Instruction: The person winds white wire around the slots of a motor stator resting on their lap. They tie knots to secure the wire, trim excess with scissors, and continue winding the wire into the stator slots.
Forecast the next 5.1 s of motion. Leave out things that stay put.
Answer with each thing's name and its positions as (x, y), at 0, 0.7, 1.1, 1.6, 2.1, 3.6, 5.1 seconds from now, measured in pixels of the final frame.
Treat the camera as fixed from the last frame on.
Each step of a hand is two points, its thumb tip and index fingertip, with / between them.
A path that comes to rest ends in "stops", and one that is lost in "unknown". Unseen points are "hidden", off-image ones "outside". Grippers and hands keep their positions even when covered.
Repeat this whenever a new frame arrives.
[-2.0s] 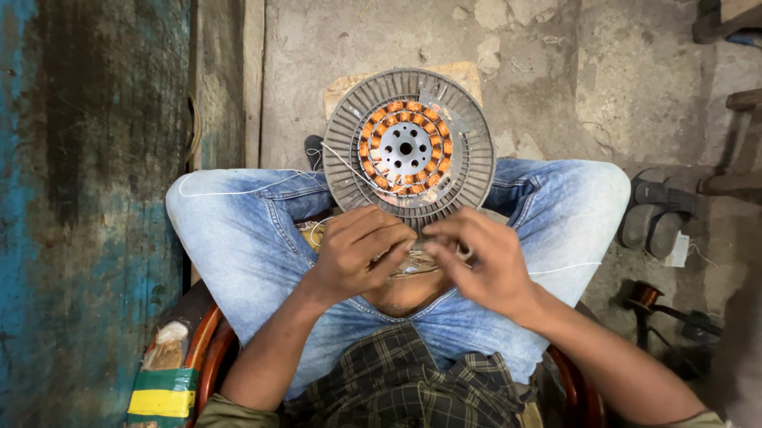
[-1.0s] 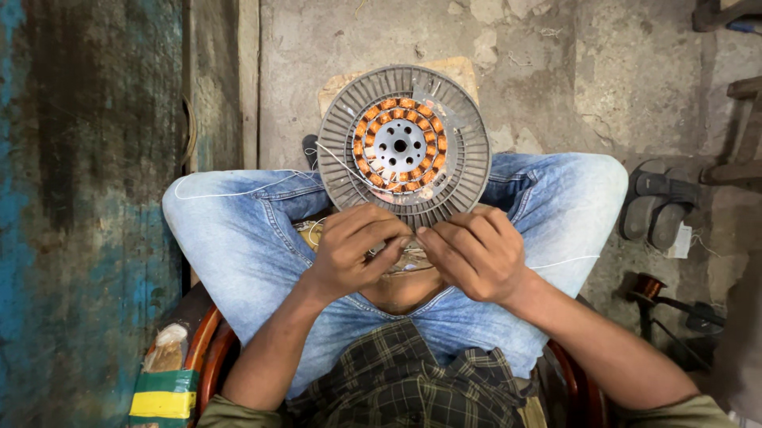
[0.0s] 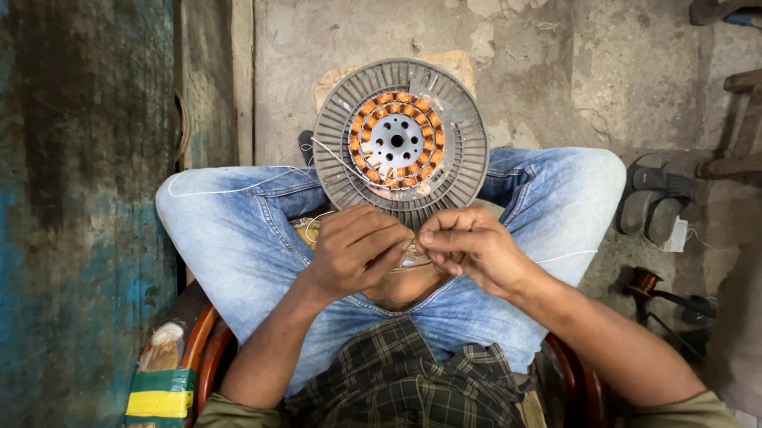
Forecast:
thin twisted wire needle: (417, 238) (418, 237) (413, 230) (413, 233) (413, 237) hidden (346, 192)
left hand: (408, 243)/(402, 232) (408, 242)/(404, 233) (409, 236)/(402, 227) (405, 236)/(399, 229) (406, 238)/(401, 229) (362, 198)/(363, 188) (363, 202)/(364, 198)
right hand: (424, 239)/(422, 248) (427, 241)/(426, 242) (432, 237)/(426, 222) (423, 240)/(428, 226) (426, 241)/(430, 237) outside/(16, 0) (424, 281)/(435, 208)

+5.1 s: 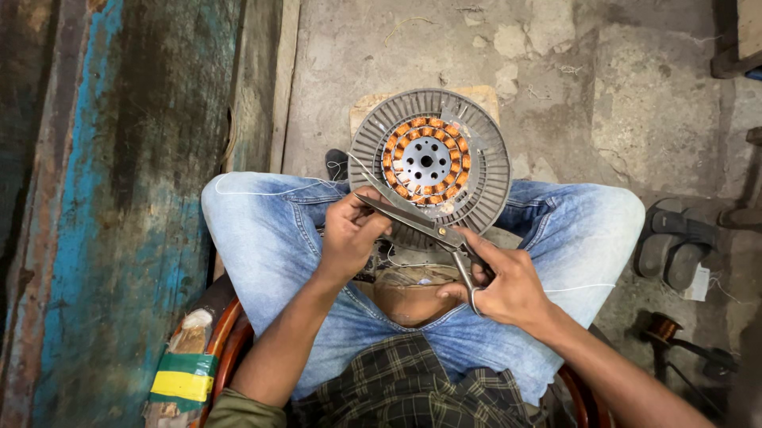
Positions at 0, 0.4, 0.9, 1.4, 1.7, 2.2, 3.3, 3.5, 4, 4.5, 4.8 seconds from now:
white wire: (435, 267) (435, 267) (435, 267) (435, 267) (435, 267) (435, 267) (518, 293) (532, 287) (487, 261) (453, 263) (447, 248)
metal scissors: (438, 233) (479, 196) (170, 136) hidden hidden hidden hidden hidden hidden hidden hidden
thin twisted wire needle: (373, 204) (393, 206) hidden hidden hidden hidden hidden hidden hidden (431, 239) (439, 240)
left hand: (387, 215)/(388, 211) (385, 210)/(387, 206) (385, 205)/(383, 190) (368, 200)/(368, 192) (349, 193)/(354, 185) (375, 197)/(377, 191) (497, 312)/(501, 309) (491, 314)/(494, 315) (425, 225)/(429, 224) (421, 224)/(422, 220) (425, 225)/(424, 219)
right hand: (440, 295)/(455, 226) (464, 255)/(486, 197) (304, 208)/(231, 140) outside (48, 139)/(24, 106) (638, 254)/(643, 249) (547, 275)/(540, 259) (585, 255)/(579, 238) (565, 238)/(561, 229) (463, 258)/(444, 252) (461, 256)/(453, 243)

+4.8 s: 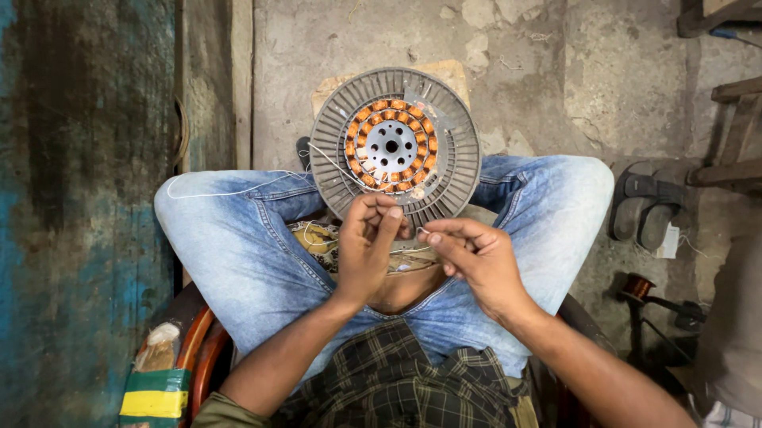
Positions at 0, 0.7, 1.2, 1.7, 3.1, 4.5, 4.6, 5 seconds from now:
white wire: (423, 232) (437, 243) (436, 228) (434, 249) (440, 236) (427, 245) (426, 237) (433, 225)
thin twisted wire needle: (411, 225) hidden hidden (435, 251) hidden hidden hidden hidden
left hand: (395, 211)/(394, 205) (438, 276)/(435, 266) (424, 249)/(430, 224) (428, 254)/(431, 241) (417, 250)/(422, 239) (404, 231)/(408, 231) (397, 223)/(400, 222) (401, 218)/(393, 212)
right hand: (435, 239)/(427, 227) (449, 240)/(444, 223) (446, 244)/(437, 231) (450, 244)/(440, 230) (470, 228)/(464, 218) (461, 244)/(450, 231) (462, 241)/(451, 230) (453, 242)/(452, 233)

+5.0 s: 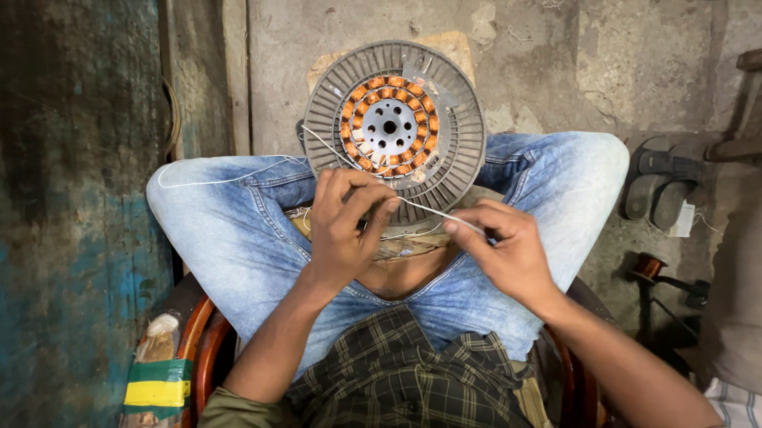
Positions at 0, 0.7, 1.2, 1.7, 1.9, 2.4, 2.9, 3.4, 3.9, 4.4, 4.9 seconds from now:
white wire: (429, 210) (424, 244) (425, 248) (416, 244) (421, 259) (429, 254) (417, 235) (402, 234) (419, 272) (441, 242) (429, 275)
left hand: (393, 205)/(385, 198) (408, 230)/(411, 227) (419, 243)/(416, 242) (413, 241)/(413, 240) (417, 262)/(414, 263) (418, 251)/(427, 231) (392, 234)/(397, 232) (349, 200)/(352, 203) (405, 253)/(405, 247) (427, 277)/(423, 268) (385, 228)/(414, 226)
right hand: (449, 228)/(449, 218) (433, 263)/(436, 252) (434, 249)/(430, 234) (423, 253)/(421, 250) (429, 263)/(425, 266) (437, 252)/(448, 247) (439, 247)/(445, 235) (439, 256)/(435, 247) (425, 255)/(404, 266) (453, 240)/(434, 247) (430, 282)/(424, 289)

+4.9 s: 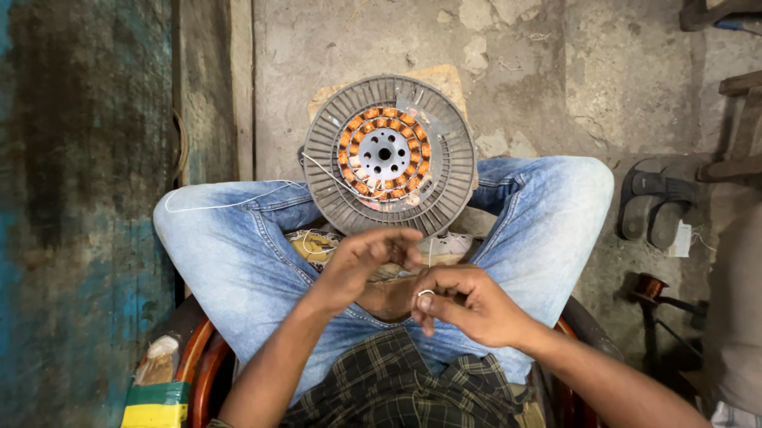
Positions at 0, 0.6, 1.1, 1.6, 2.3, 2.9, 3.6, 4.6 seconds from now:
white wire: (425, 292) (409, 268) (400, 260) (451, 256) (462, 256) (467, 255) (468, 265) (418, 262)
thin twisted wire needle: hidden (384, 250) (398, 249) (412, 248) (408, 247) (409, 247) (406, 247) (414, 257)
left hand: (382, 248)/(410, 245) (349, 220)/(376, 234) (370, 242)/(389, 248) (392, 244)/(394, 238) (370, 230)/(369, 236) (372, 236)/(367, 238) (366, 231)/(363, 235) (403, 260)/(397, 250)
right hand: (426, 300)/(421, 307) (418, 278)/(410, 268) (413, 284)/(410, 257) (437, 257)/(431, 246) (443, 256)/(444, 241) (447, 255)/(446, 240) (447, 260)/(448, 247) (426, 270)/(419, 244)

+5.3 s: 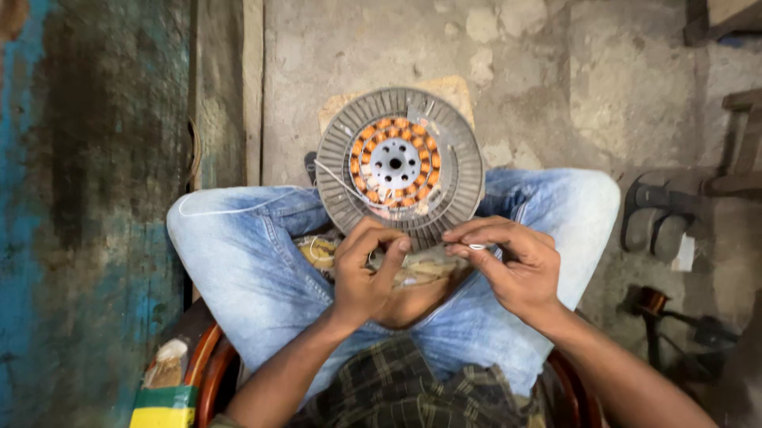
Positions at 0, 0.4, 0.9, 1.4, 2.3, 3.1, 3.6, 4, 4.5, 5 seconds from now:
white wire: (475, 247) (456, 211) (451, 224) (452, 217) (377, 248) (427, 245) (408, 207) (428, 248) (424, 265) (412, 265)
thin twisted wire needle: (429, 244) (409, 174) (398, 179) (399, 173) hidden hidden hidden hidden hidden hidden
left hand: (406, 242)/(402, 237) (388, 208)/(377, 191) (375, 197)/(367, 193) (380, 201)/(374, 191) (407, 236)/(407, 230) (392, 225)/(413, 229) (388, 224)/(402, 227) (393, 223)/(403, 224) (400, 230)/(404, 233) (400, 232)/(404, 233)
right hand: (464, 245)/(466, 239) (443, 157)/(444, 151) (424, 150)/(431, 150) (407, 139)/(415, 137) (387, 349)/(363, 320) (493, 319)/(479, 315) (417, 229)/(426, 221) (456, 329)/(438, 312) (471, 360)/(458, 353) (443, 314)/(434, 311)

